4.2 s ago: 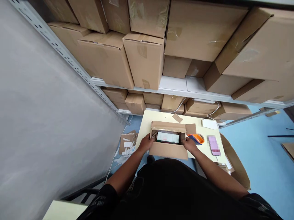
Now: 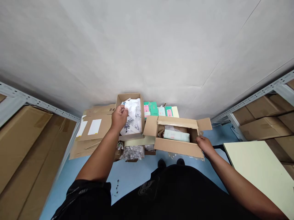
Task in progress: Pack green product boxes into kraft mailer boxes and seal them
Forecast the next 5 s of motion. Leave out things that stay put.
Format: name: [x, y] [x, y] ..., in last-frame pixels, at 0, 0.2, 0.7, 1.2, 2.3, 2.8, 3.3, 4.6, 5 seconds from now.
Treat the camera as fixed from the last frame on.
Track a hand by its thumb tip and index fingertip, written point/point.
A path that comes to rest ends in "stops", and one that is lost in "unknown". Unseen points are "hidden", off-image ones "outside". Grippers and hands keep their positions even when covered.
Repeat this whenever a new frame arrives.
kraft cardboard mailer box: [177, 136] [177, 136] [178, 136] [190, 140] [279, 182] [288, 186] [287, 183] outside outside
small white plastic packet: [131, 109] [142, 111] [172, 130] [188, 132] [285, 175] outside hidden outside outside
left hand: [127, 109]/[128, 108] [137, 113]/[137, 111] [162, 131]/[164, 127] [172, 133]/[169, 128] [269, 166]/[256, 161] [281, 166]/[269, 160] [270, 150]/[261, 148] [283, 172]/outside outside

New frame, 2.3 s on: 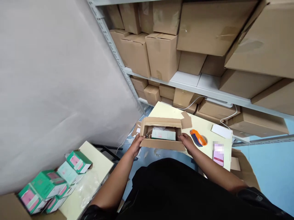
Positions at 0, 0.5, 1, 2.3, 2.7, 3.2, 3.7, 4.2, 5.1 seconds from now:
kraft cardboard mailer box: [162, 134] [172, 126] [173, 123] [173, 118] [173, 118] [171, 117] [172, 121] stops
small white plastic packet: [159, 128] [171, 120] hidden [173, 115] [173, 115] [173, 115] [173, 115] [173, 115] hidden
left hand: [145, 136]/[144, 136] [158, 122]/[157, 121] [154, 114]/[154, 114] [163, 123]/[173, 110] [164, 112]/[164, 104] [158, 117]/[160, 105] [152, 127]/[161, 119] [160, 116]/[162, 111] [161, 117]/[164, 112]
right hand: [179, 136]/[178, 136] [185, 132]/[186, 133] [197, 132]/[197, 133] [191, 125]/[188, 121] [185, 128]/[182, 126] [182, 132]/[183, 118] [181, 133]/[184, 119] [190, 132]/[190, 127] [188, 130]/[190, 127]

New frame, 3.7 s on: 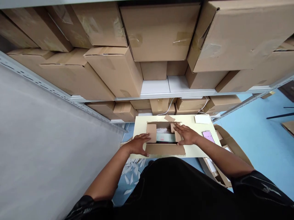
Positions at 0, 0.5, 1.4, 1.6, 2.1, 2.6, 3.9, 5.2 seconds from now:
orange and blue tape dispenser: [192, 135] [192, 135] [192, 135] [189, 135] [189, 135] [193, 132] [160, 131] [167, 133]
left hand: [148, 156]/[152, 140] [150, 137]/[149, 130] [150, 137]/[151, 129] [150, 137]/[151, 129] [150, 137]/[151, 129] [150, 136]/[152, 129] [147, 127]/[148, 130] [140, 133]/[141, 134]
right hand: [178, 145]/[174, 128] [186, 140]/[183, 133] [184, 138]/[182, 133] [186, 138]/[186, 136] [190, 139]/[190, 136] [195, 137]/[194, 136] [158, 132]/[162, 131] [164, 133]/[171, 132]

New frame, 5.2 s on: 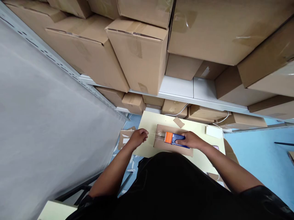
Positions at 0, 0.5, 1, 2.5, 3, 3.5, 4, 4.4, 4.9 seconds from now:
orange and blue tape dispenser: [175, 140] [178, 140] [174, 139] [210, 147] [214, 147] [207, 146] [202, 144] [200, 144] [197, 145]
left hand: [147, 134]/[148, 135] [146, 133]/[148, 134] [153, 132]/[154, 125] [163, 144]/[162, 127] stops
right hand: [175, 142]/[181, 143] [177, 143]/[182, 142] [173, 141]/[179, 141] [208, 150]/[211, 150] [214, 151]/[216, 150] [204, 147]/[207, 147] [197, 146]/[203, 146] [194, 145]/[200, 143] [196, 148]/[197, 149]

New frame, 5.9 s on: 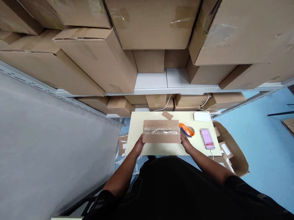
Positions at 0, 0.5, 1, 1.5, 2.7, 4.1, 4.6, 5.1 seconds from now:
kraft cardboard mailer box: [162, 131] [159, 138] [160, 134] [160, 134] [160, 134] [160, 134] [153, 135] [157, 132]
orange and blue tape dispenser: [187, 130] [187, 130] [185, 129] [192, 137] [198, 152] [184, 160] [182, 160] [183, 147]
right hand: [179, 133]/[175, 131] [178, 130]/[174, 136] [184, 135]/[186, 133] [192, 145]/[192, 142] [195, 156]/[194, 157] [183, 157]/[178, 162] [182, 157]/[176, 162] [182, 143]/[180, 148]

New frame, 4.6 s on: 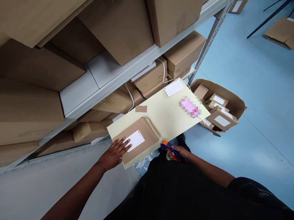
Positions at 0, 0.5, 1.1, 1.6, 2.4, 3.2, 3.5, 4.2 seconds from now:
kraft cardboard mailer box: [136, 141] [139, 135] [142, 134] [141, 129] [141, 128] [141, 129] [142, 128] [138, 124]
orange and blue tape dispenser: [170, 150] [168, 135] [165, 127] [161, 119] [172, 140] [173, 136] [169, 128] [160, 111]
left hand: [119, 157]/[133, 147] [134, 154]/[137, 140] [148, 154]/[143, 137] [153, 145]/[142, 130] [158, 138]/[143, 127] [146, 154]/[147, 133] [155, 148]/[147, 129] [152, 134]/[144, 121]
right hand: [172, 145]/[170, 152] [168, 129]/[169, 135] [166, 121]/[168, 126] [161, 114]/[162, 119] [172, 133]/[171, 139] [173, 130]/[172, 132] unknown

